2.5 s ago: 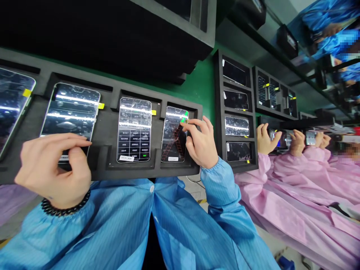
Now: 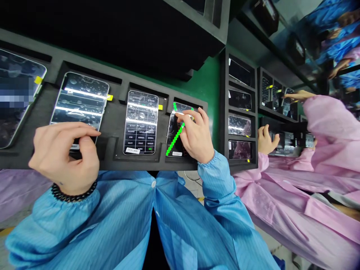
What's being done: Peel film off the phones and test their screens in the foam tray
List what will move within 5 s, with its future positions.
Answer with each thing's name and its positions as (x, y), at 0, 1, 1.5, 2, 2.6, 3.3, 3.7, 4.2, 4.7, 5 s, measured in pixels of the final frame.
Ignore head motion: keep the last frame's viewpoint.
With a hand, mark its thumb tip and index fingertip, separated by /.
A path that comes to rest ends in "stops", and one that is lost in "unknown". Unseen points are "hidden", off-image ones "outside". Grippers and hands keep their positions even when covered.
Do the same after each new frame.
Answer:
left hand: (90, 136)/(99, 132) (92, 136)/(99, 130) (133, 149)/(142, 143) (141, 118)/(152, 103) (129, 139)/(133, 115) (127, 176)/(130, 155) (128, 178)/(133, 153) (121, 174)/(133, 143) (123, 182)/(131, 156) (124, 183)/(131, 154)
right hand: (185, 129)/(174, 120) (196, 170)/(182, 160) (206, 141)/(198, 132) (198, 131)/(191, 122) (205, 149)/(197, 144) (185, 165)/(177, 164) (182, 166)/(174, 162) (196, 159)/(188, 158) (185, 166)/(175, 166) (184, 166)/(174, 165)

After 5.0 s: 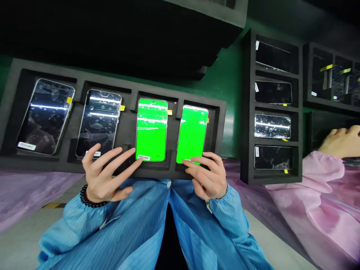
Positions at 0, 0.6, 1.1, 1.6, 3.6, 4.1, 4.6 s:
smartphone: (192, 135) (192, 135) (192, 135) (192, 135) hidden (193, 182) hidden
clear screen film with yellow tab: (192, 135) (192, 135) (192, 135) (192, 135) (183, 193) (186, 191) (190, 189)
left hand: (134, 190)/(142, 161) (136, 189)/(143, 156) (134, 186)/(142, 156) (129, 183)/(139, 153) unknown
right hand: (195, 176)/(184, 174) (193, 176)/(183, 173) (194, 178)/(185, 175) (204, 170)/(194, 164) (186, 233)/(185, 212) unknown

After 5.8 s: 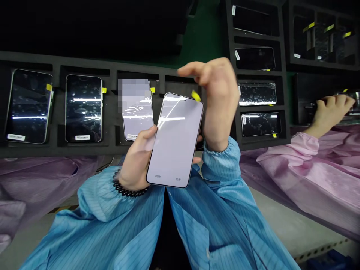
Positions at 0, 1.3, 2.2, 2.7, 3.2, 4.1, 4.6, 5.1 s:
smartphone: (175, 140) (186, 109) stops
smartphone: (137, 110) (114, 107) (157, 142) (161, 152) (166, 149) (175, 145) (131, 115) (136, 106)
clear screen film with yellow tab: (175, 120) (186, 109) stops
clear screen film with yellow tab: (137, 110) hidden (146, 149) (158, 172) (169, 149) (117, 76) (138, 101) (136, 106)
left hand: (159, 121)/(185, 120) (105, 108)/(104, 89) (134, 129)/(162, 133) (131, 144)/(165, 149) unknown
right hand: (212, 68)/(195, 85) (209, 113)/(199, 111) (168, 165)/(179, 164) (189, 198)/(184, 180) (186, 110)/(184, 125) (172, 103)/(169, 86) (254, 117)/(229, 124) (193, 143)/(182, 134)

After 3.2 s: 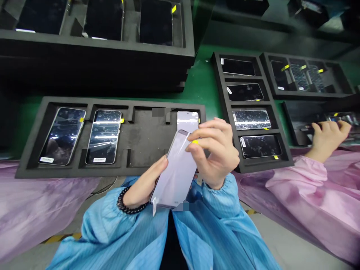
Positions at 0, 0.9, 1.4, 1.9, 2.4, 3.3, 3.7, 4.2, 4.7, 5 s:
smartphone: (170, 172) (178, 167) (142, 141) (146, 133) stops
clear screen film with yellow tab: (173, 173) (136, 115) (148, 130) (146, 133) stops
right hand: (187, 143)/(186, 153) (176, 134)/(174, 121) (243, 145)/(224, 151) (195, 166)/(185, 157) (187, 167)/(183, 152) (187, 168)/(184, 151) (187, 168)/(184, 151) (188, 168)/(190, 149) (188, 169)/(186, 151) (189, 170)/(189, 152)

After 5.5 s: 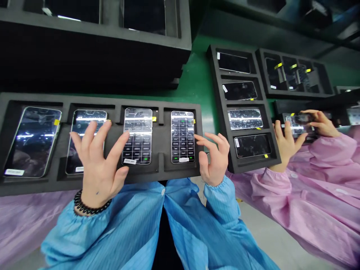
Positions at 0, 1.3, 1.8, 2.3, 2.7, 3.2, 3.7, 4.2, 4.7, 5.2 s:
black foam phone tray: (113, 140) (114, 143) (145, 145) (146, 141) stops
left hand: (129, 168)/(128, 133) (4, 128)/outside (78, 155)/(26, 138) (90, 146)/(55, 123) (71, 162)/(47, 137) (67, 203)/(55, 179) (47, 176)/(34, 143) (25, 205)/(38, 168) (47, 179)/(46, 142) (23, 192)/(31, 151)
right hand: (200, 150)/(195, 144) (183, 165)/(176, 157) (151, 152)/(142, 145) (142, 149)/(130, 141) (133, 154)/(120, 141) (133, 165)/(116, 164) (121, 140)/(109, 127) (121, 152)/(116, 154) (118, 147)/(111, 139) (123, 144)/(116, 141)

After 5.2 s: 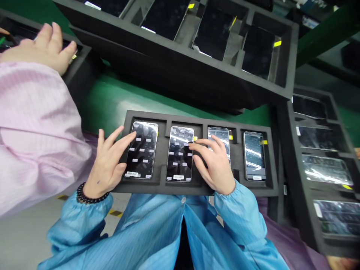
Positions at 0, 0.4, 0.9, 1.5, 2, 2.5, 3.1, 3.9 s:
left hand: (127, 164)/(135, 135) (134, 157)/(142, 128) (134, 151)/(139, 124) (144, 156)/(151, 126) (125, 167)/(137, 134) (134, 168)/(142, 140) (121, 182)/(130, 150) (146, 187)/(155, 152)
right hand: (194, 154)/(188, 148) (185, 146)/(172, 132) (195, 146)/(181, 133) (196, 147)/(183, 134) (201, 155)/(185, 145) (198, 160)/(180, 152) (196, 168)/(179, 162) (191, 173)/(175, 172)

